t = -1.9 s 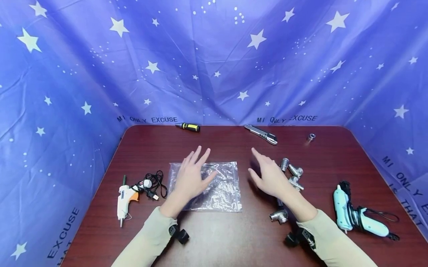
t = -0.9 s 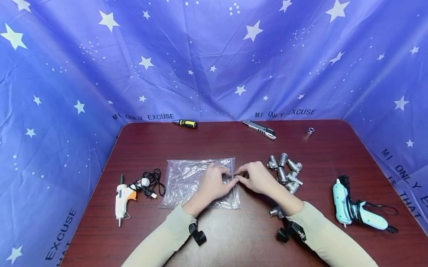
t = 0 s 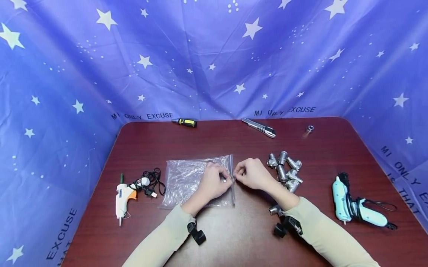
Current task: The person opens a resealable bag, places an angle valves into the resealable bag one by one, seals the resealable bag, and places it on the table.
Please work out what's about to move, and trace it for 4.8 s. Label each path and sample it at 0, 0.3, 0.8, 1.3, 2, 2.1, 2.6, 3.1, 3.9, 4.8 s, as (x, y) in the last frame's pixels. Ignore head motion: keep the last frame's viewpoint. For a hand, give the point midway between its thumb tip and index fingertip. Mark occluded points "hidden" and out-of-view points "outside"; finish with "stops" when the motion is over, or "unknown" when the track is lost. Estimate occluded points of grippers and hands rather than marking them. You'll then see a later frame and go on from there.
clear resealable plastic bag: (199, 182) (198, 181) (198, 181) (203, 182) (207, 185) (207, 185) (208, 184) (206, 180) (208, 176) (203, 178)
left hand: (231, 181) (228, 180) (225, 179) (222, 177) (217, 174) (217, 174) (214, 170) (219, 172) (227, 172) (217, 178)
right hand: (238, 176) (239, 175) (241, 175) (244, 174) (248, 173) (249, 173) (249, 173) (234, 181) (229, 180) (223, 182)

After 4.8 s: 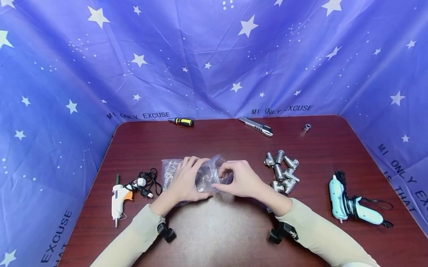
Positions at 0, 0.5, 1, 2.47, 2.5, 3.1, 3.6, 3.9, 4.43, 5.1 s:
right hand: (220, 182) (224, 179) (225, 172) (226, 158) (226, 160) (225, 189) (229, 191) (239, 175) (268, 156) (270, 158)

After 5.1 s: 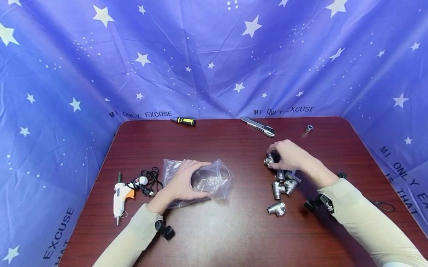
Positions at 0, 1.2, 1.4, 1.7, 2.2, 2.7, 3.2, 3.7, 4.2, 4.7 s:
chrome angle valve: (270, 159) (225, 172) (219, 176) (212, 181) stops
chrome angle valve: (282, 157) (282, 157) (282, 157) (282, 157) (282, 157) (282, 157) (282, 157) (279, 159) (262, 157) (233, 166)
right hand: (272, 159) (226, 176) (224, 178) (222, 178) (238, 168) (273, 154) (282, 158) (284, 158) (265, 155) (237, 164)

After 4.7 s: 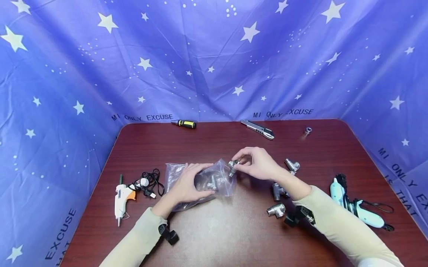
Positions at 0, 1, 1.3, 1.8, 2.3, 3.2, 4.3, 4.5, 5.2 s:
chrome angle valve: (233, 167) (219, 178) (216, 180) (215, 181) (215, 181) (215, 181) hidden hidden hidden
chrome angle valve: (279, 175) (279, 175) (279, 175) (279, 176) (279, 178) (262, 169) (216, 181) stops
right hand: (237, 165) (227, 177) (224, 177) (245, 164) (275, 167) (265, 168) (224, 182) (221, 182) (246, 172)

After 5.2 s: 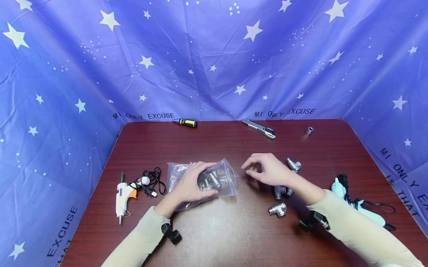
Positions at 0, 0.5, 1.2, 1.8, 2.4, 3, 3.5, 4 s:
chrome angle valve: (278, 211) (278, 211) (277, 211) (273, 206) (247, 171) (228, 190) (225, 193) (225, 193)
right hand: (248, 172) (274, 189) (286, 214) (278, 208) (251, 173) (235, 184) stops

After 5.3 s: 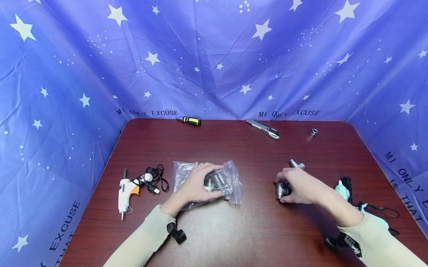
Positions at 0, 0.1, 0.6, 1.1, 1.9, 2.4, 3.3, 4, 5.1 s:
chrome angle valve: (281, 191) (281, 191) (263, 179) (239, 176) (221, 179) (217, 179) stops
chrome angle valve: (297, 165) (297, 165) (297, 165) (297, 165) (297, 165) (297, 165) hidden (296, 165) (236, 177)
right hand: (281, 193) (281, 193) (265, 179) (242, 178) (232, 180) (232, 179) (289, 154) (299, 165) (238, 183)

